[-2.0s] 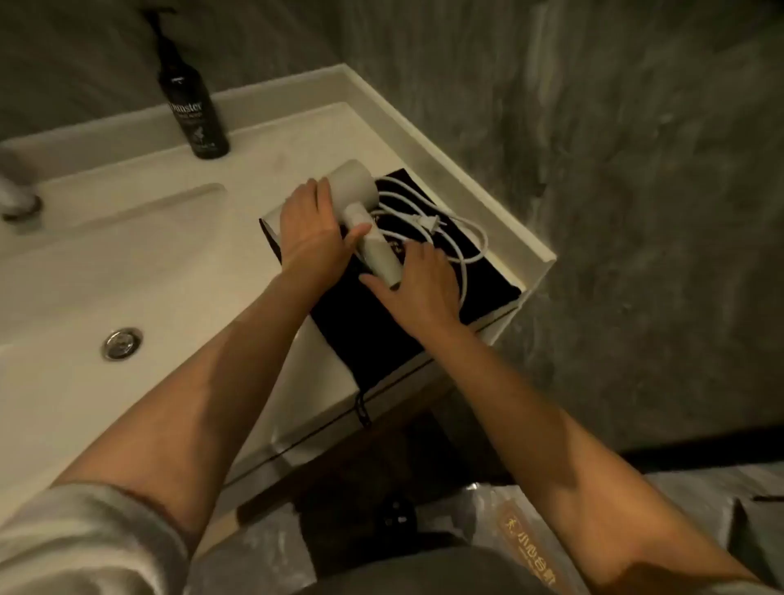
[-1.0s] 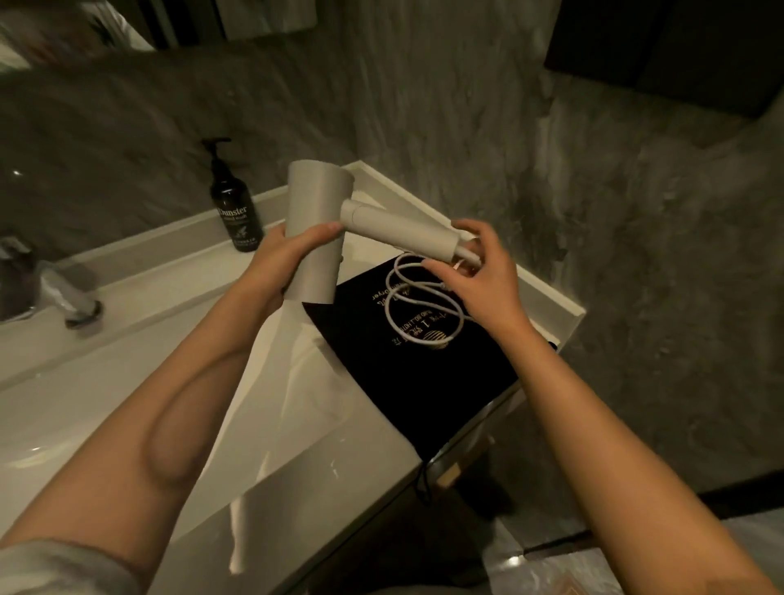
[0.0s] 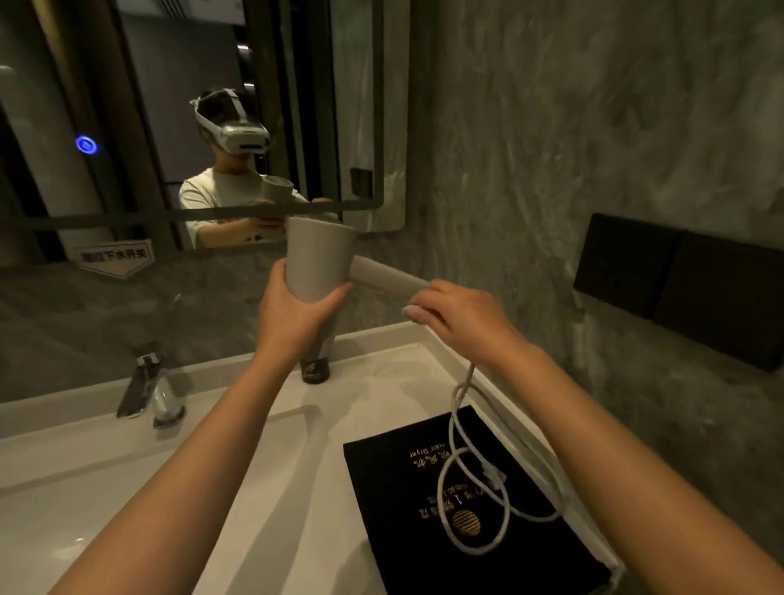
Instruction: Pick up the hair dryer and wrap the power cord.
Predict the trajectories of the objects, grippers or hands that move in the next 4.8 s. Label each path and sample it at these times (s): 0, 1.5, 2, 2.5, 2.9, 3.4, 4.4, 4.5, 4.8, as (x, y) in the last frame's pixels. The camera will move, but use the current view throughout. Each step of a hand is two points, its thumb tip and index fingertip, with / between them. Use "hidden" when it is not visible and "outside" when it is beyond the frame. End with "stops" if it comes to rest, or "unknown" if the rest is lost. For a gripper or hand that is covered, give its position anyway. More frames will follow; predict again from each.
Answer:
white hair dryer with cord: (341, 270) (319, 203) (308, 230) (318, 208) (275, 193) (302, 224) (311, 244) (312, 245) (321, 251)
left hand: (346, 285)/(300, 252) (335, 219)/(271, 191) (303, 247)/(287, 222) (313, 222)/(320, 224) (295, 202)/(229, 188) (295, 245)/(295, 223) (315, 260)/(269, 224) (318, 265)/(282, 229) (314, 270)/(318, 249)
right hand: (409, 305)/(409, 303) (391, 204)/(388, 203) (395, 208)/(405, 216) (375, 227)/(365, 230) (385, 262)/(375, 269) (392, 181)/(389, 188) (417, 223)/(406, 215) (425, 206)/(416, 194) (403, 217)/(387, 208)

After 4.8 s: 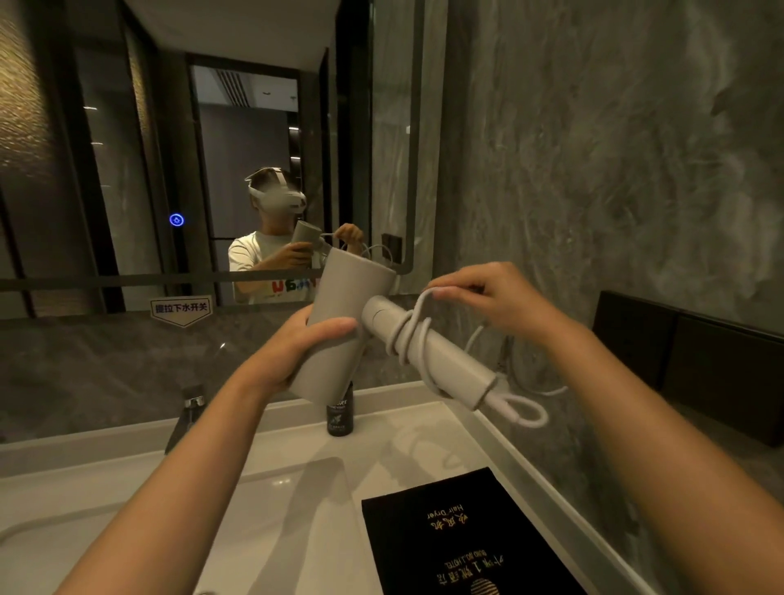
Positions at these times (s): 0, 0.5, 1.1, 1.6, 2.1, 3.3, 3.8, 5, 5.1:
white hair dryer with cord: (365, 317) (345, 282) (331, 289) (366, 339) (376, 311) (333, 292) (327, 293) (333, 297) (332, 299)
left hand: (362, 334)/(361, 313) (347, 292)/(324, 299) (340, 300)/(293, 285) (362, 356)/(360, 323) (373, 323)/(370, 321) (333, 297)/(326, 313) (327, 299)/(319, 311) (329, 305)/(321, 306) (329, 309)/(321, 310)
right hand: (433, 291)/(420, 282) (399, 370)/(392, 362) (414, 346)/(402, 350) (426, 306)/(421, 304) (411, 371)/(408, 372) (444, 364)/(432, 342) (437, 359)/(432, 326) (445, 357)/(442, 351) (442, 372)/(447, 360)

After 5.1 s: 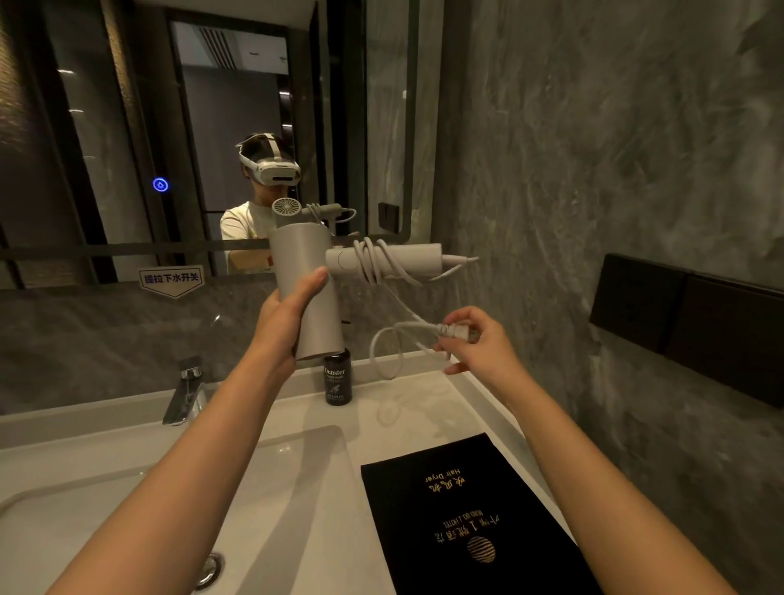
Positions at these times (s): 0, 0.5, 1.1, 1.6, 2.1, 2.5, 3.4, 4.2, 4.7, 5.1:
white hair dryer with cord: (326, 265) (332, 258) (323, 251) (310, 280) (310, 268) (269, 261) (282, 233) (314, 260) (309, 279) (339, 305)
left hand: (323, 275)/(315, 278) (329, 266)/(325, 271) (324, 258)/(299, 261) (310, 300)/(281, 257) (308, 280)/(307, 278) (280, 272)/(239, 262) (281, 237)/(261, 242) (309, 275)/(315, 273) (314, 288)/(283, 279) (334, 309)/(338, 317)
right hand: (440, 339)/(445, 327) (444, 324)/(438, 302) (362, 322)/(358, 328) (370, 256)/(357, 256) (369, 306)/(364, 323) (373, 276)/(371, 282) (383, 297)/(380, 314) (418, 289)/(415, 293) (412, 324)/(418, 334) (443, 283)/(438, 281)

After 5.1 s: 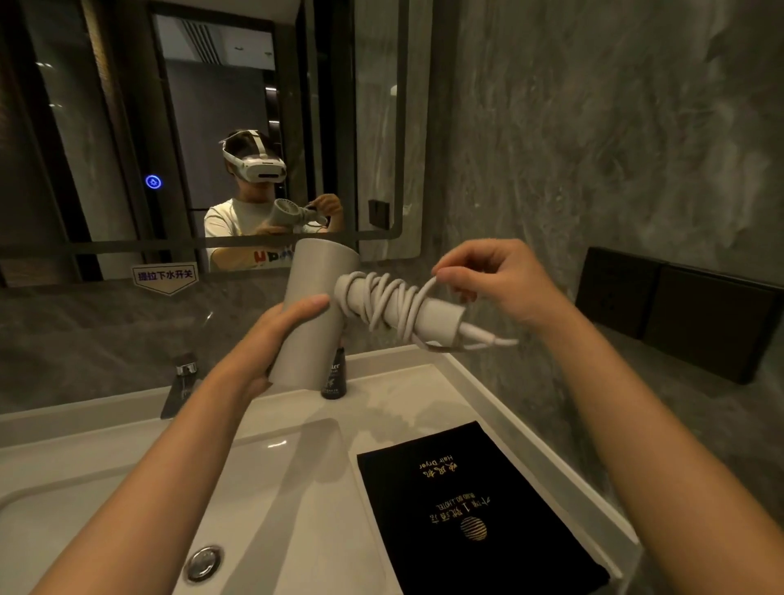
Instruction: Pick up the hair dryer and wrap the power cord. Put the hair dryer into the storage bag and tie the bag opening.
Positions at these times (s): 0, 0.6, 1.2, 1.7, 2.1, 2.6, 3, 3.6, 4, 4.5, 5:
white hair dryer with cord: (338, 297) (368, 329) (436, 421) (456, 476) (452, 483) (447, 488) (452, 486) (456, 488) (462, 492) (466, 492) (475, 487)
left hand: (335, 300)/(336, 309) (357, 325)/(388, 346) (424, 405)/(402, 400) (470, 394)/(484, 394) (459, 402)/(466, 386) (451, 413)/(460, 399) (458, 421)/(473, 417) (472, 398)/(468, 418) (472, 396)/(477, 410) (483, 400)/(482, 416) (449, 408)/(438, 450)
right hand: (437, 275)/(433, 273) (455, 312)/(442, 270) (444, 366)/(451, 344) (460, 424)/(467, 396) (467, 412)/(481, 401) (473, 418)/(466, 409) (498, 410)/(491, 411) (467, 415)/(479, 396) (482, 412)/(492, 394) (492, 430)/(488, 436) (513, 430)/(503, 437)

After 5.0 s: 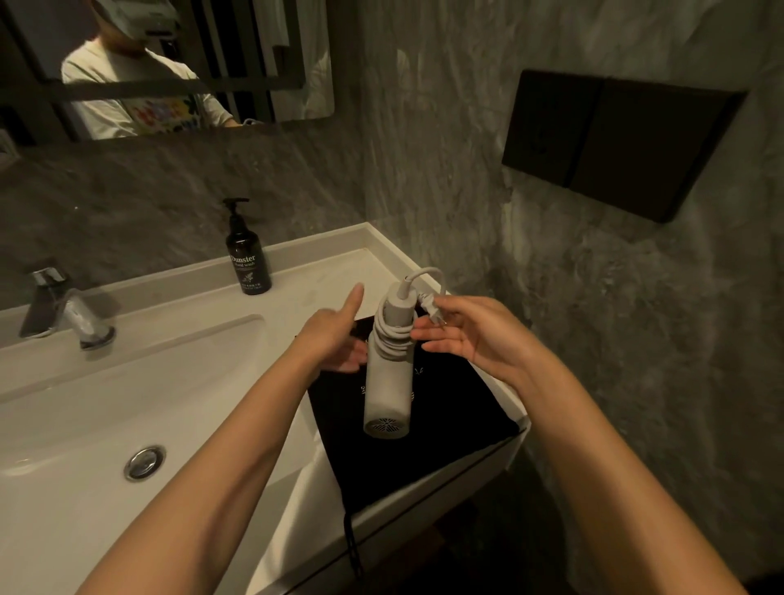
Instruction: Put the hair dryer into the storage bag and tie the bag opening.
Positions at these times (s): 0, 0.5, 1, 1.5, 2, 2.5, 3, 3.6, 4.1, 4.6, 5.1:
white hair dryer with cord: (391, 362) (382, 332) (287, 291) (272, 373) (362, 362) (414, 357) (411, 365) (470, 410) (510, 473) (477, 487) (451, 481)
black drawstring storage bag: (407, 410) (407, 410) (407, 410) (407, 410) (407, 410) (407, 410) (407, 410) (407, 410) (379, 404) (388, 397) (395, 398)
left hand: (366, 287)/(361, 331) (391, 297)/(400, 306) (344, 310)/(265, 244) (311, 402)/(260, 313) (419, 452)/(334, 314) (434, 387)/(409, 324) (424, 400)/(434, 380) (390, 461)/(402, 442) (390, 491)/(388, 461) (377, 417)/(376, 407) (415, 408)/(410, 386)
right hand: (430, 301)/(420, 310) (438, 328)/(418, 323) (365, 327)/(355, 396) (343, 399)/(315, 414) (408, 417)/(373, 398) (420, 411)/(416, 404) (415, 408)/(412, 401) (467, 456)/(462, 447) (509, 523)/(497, 522) (476, 546)/(473, 545) (443, 541)/(442, 539)

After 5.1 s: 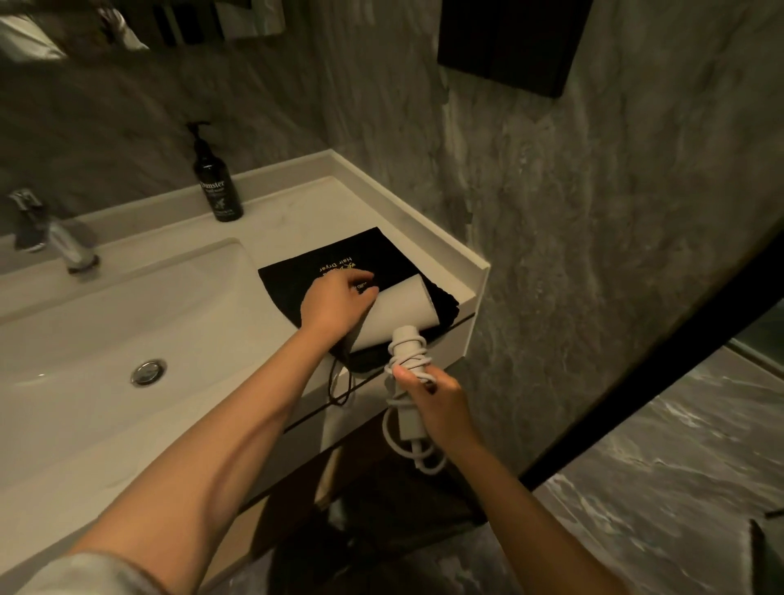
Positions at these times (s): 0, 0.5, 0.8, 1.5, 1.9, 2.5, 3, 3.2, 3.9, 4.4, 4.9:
white hair dryer with cord: (402, 329) (396, 312) (388, 304) (383, 305) (381, 317) (382, 323) (375, 323) (377, 327) (373, 328) (352, 250) (328, 146)
black drawstring storage bag: (358, 282) (363, 286) (357, 285) (357, 282) (354, 285) (354, 288) (352, 285) (355, 286) (359, 281) (355, 236) (326, 188)
left hand: (373, 283)/(369, 270) (388, 263)/(399, 261) (366, 302)/(371, 275) (362, 286)/(366, 276) (356, 329)/(322, 280) (336, 349)/(310, 340) (327, 345)/(325, 338) (328, 350)/(326, 344) (348, 331)/(370, 328) (320, 260)/(346, 257) (272, 151)/(299, 150)
right hand: (396, 369)/(396, 370) (393, 329)/(389, 348) (384, 306)/(386, 328) (368, 329)/(390, 307) (363, 330)/(402, 304) (389, 359)/(391, 365) (368, 324)/(382, 321) (366, 327)/(383, 316) (408, 315)/(405, 314) (397, 257)/(391, 257) (370, 157)/(365, 166)

